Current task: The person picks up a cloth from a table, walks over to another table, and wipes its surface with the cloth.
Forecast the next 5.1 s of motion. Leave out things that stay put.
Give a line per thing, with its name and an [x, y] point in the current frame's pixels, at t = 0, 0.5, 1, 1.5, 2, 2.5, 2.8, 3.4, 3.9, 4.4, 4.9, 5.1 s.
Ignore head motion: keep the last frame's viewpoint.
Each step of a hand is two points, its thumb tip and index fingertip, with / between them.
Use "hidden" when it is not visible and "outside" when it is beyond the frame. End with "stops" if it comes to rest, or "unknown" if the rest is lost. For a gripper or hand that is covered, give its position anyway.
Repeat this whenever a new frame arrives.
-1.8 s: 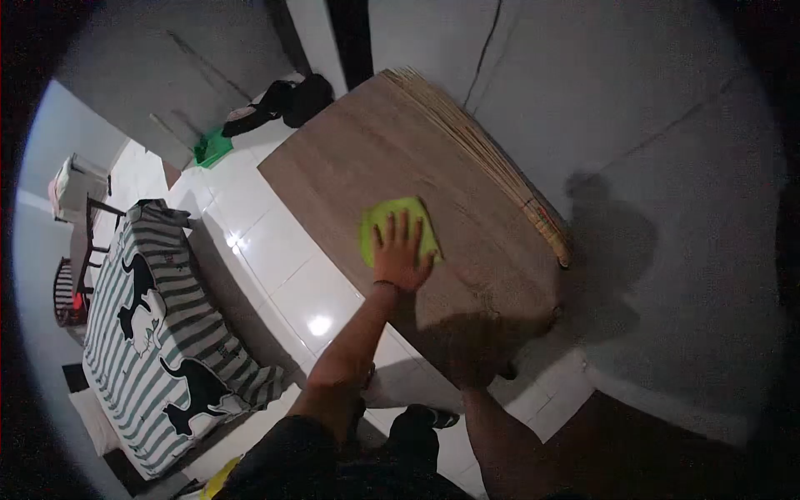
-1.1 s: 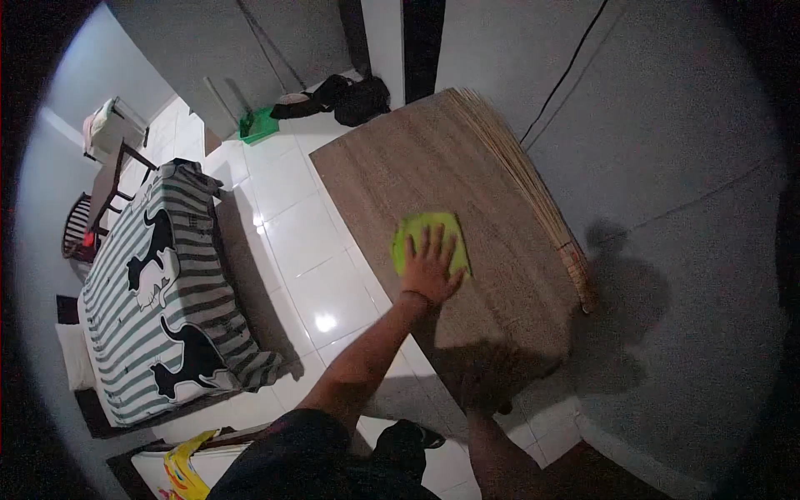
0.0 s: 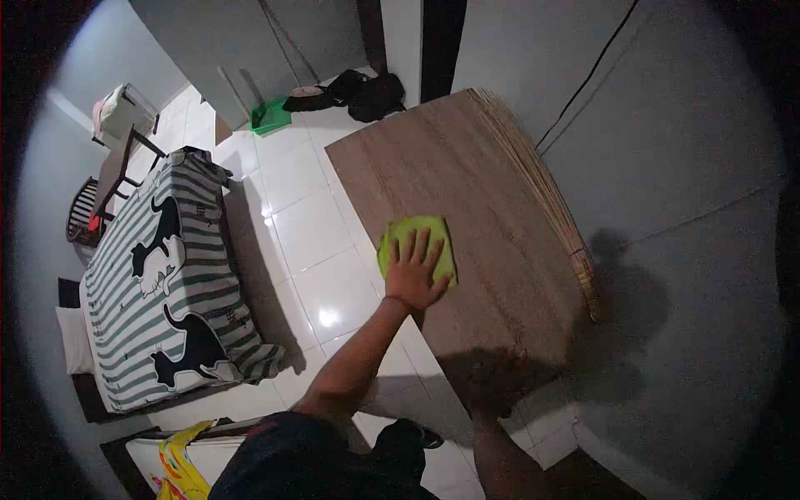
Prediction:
lime green cloth: [416, 251] [437, 295] [454, 299] [436, 252] [429, 234] [420, 259] [436, 263] [432, 238] [415, 245] [427, 281] [463, 299] [436, 292]
left hand: [449, 279]/[442, 241] [463, 329]/[467, 291] [478, 331]/[482, 294] [465, 274]/[454, 237] [462, 258]/[453, 221] [450, 283]/[443, 245] [463, 290]/[461, 253] [464, 263]/[453, 226] [447, 268]/[435, 230] [453, 313]/[453, 274] [482, 332]/[488, 293] [462, 329]/[465, 290]

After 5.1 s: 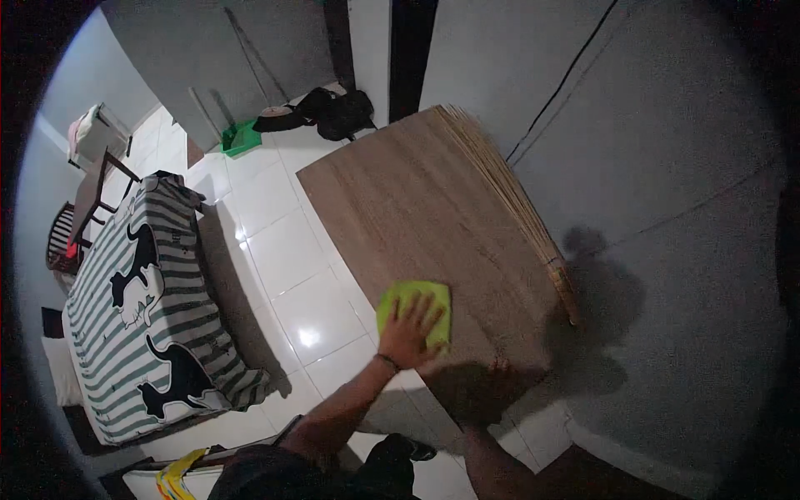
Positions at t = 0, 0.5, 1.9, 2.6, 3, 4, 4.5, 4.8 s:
lime green cloth: [415, 314] [439, 314] [428, 315] [452, 324] [495, 297] [451, 302] [471, 325] [441, 274]
left hand: [443, 347]/[443, 310] [461, 342]/[463, 305] [454, 349]/[456, 312] [470, 357]/[478, 320] [508, 326]/[512, 294] [470, 334]/[472, 298] [485, 355]/[492, 320] [470, 302]/[464, 265]

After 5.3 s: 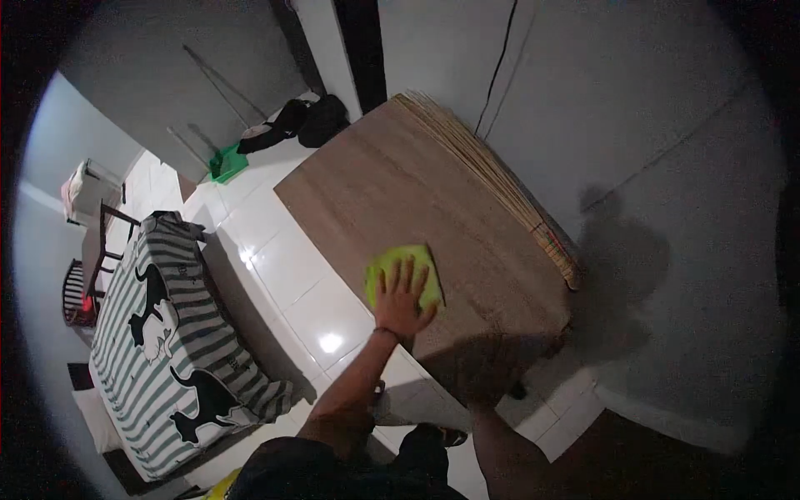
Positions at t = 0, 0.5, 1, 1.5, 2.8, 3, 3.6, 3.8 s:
lime green cloth: [404, 279] [426, 302] [415, 267] [399, 252] [372, 239] [409, 289] [428, 279] [409, 293]
left hand: [439, 303]/[428, 266] [454, 325]/[449, 287] [445, 290]/[432, 254] [434, 272]/[417, 239] [409, 254]/[389, 223] [438, 311]/[430, 274] [455, 299]/[446, 261] [441, 317]/[435, 279]

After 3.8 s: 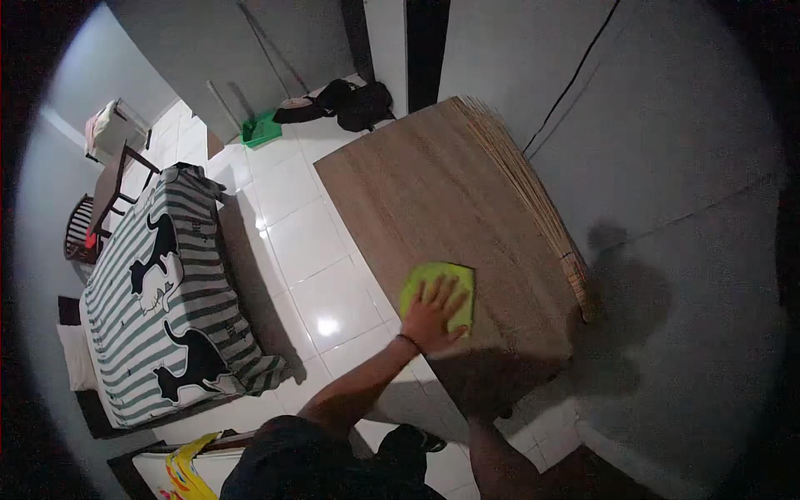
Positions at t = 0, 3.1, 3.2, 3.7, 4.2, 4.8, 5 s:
lime green cloth: [438, 296] [528, 301] [516, 312] [512, 284] [448, 256] [411, 229] [439, 276]
left hand: [464, 326]/[465, 287] [533, 329]/[540, 297] [523, 339]/[533, 309] [525, 310]/[529, 281] [478, 286]/[472, 250] [448, 256]/[434, 218] [463, 305]/[462, 266]

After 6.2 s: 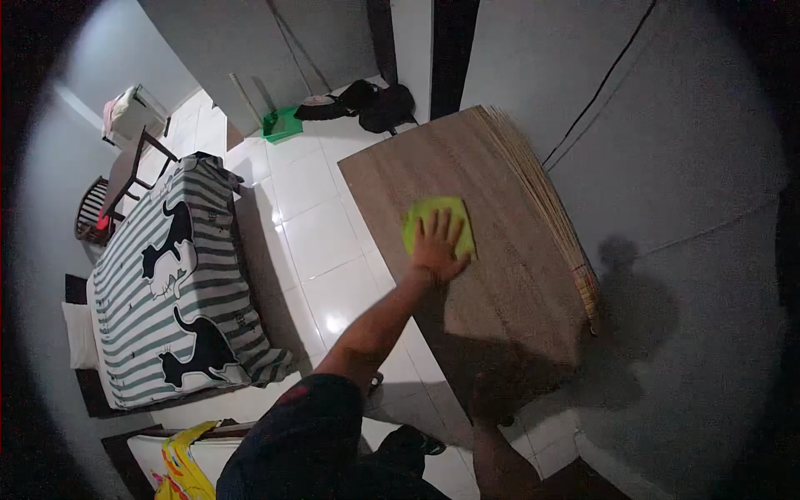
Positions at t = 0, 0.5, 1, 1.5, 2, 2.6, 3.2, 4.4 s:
lime green cloth: [438, 229] [417, 230] [438, 277] [490, 319] [534, 308] [483, 257] [461, 246] [418, 237]
left hand: [470, 253]/[460, 217] [450, 251]/[437, 217] [461, 305]/[454, 267] [501, 354]/[509, 318] [544, 338]/[553, 305] [505, 285]/[501, 249] [490, 270]/[480, 235] [450, 262]/[438, 225]

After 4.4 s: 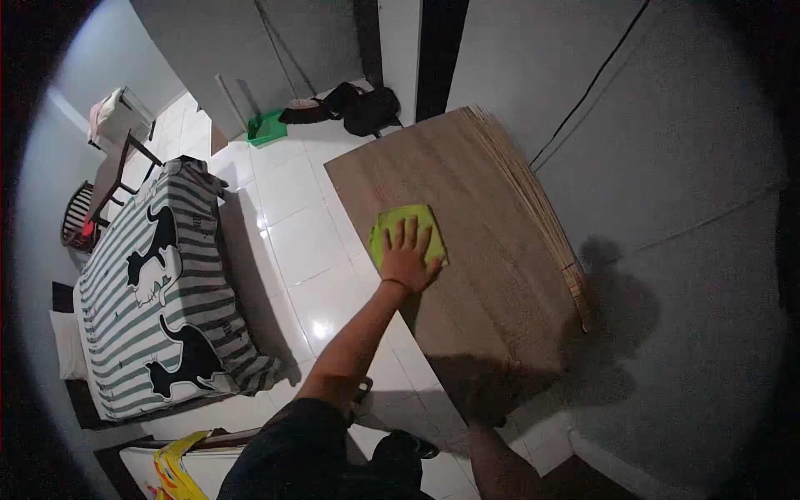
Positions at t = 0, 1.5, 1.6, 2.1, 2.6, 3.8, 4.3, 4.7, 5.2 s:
lime green cloth: [408, 239] [435, 193] [467, 211] [518, 318] [420, 259] hidden [368, 179] [358, 158] [361, 171]
left hand: [440, 263]/[428, 226] [464, 211]/[452, 179] [493, 234]/[486, 202] [532, 352]/[542, 317] [448, 286]/[440, 249] unknown
right hand: [469, 375]/[506, 359] [471, 375]/[507, 361] [471, 375]/[507, 360] [477, 374]/[513, 360] [475, 371]/[506, 357] [428, 254]/[458, 235] [428, 245]/[457, 229] [427, 249]/[457, 229] [430, 242]/[458, 230]

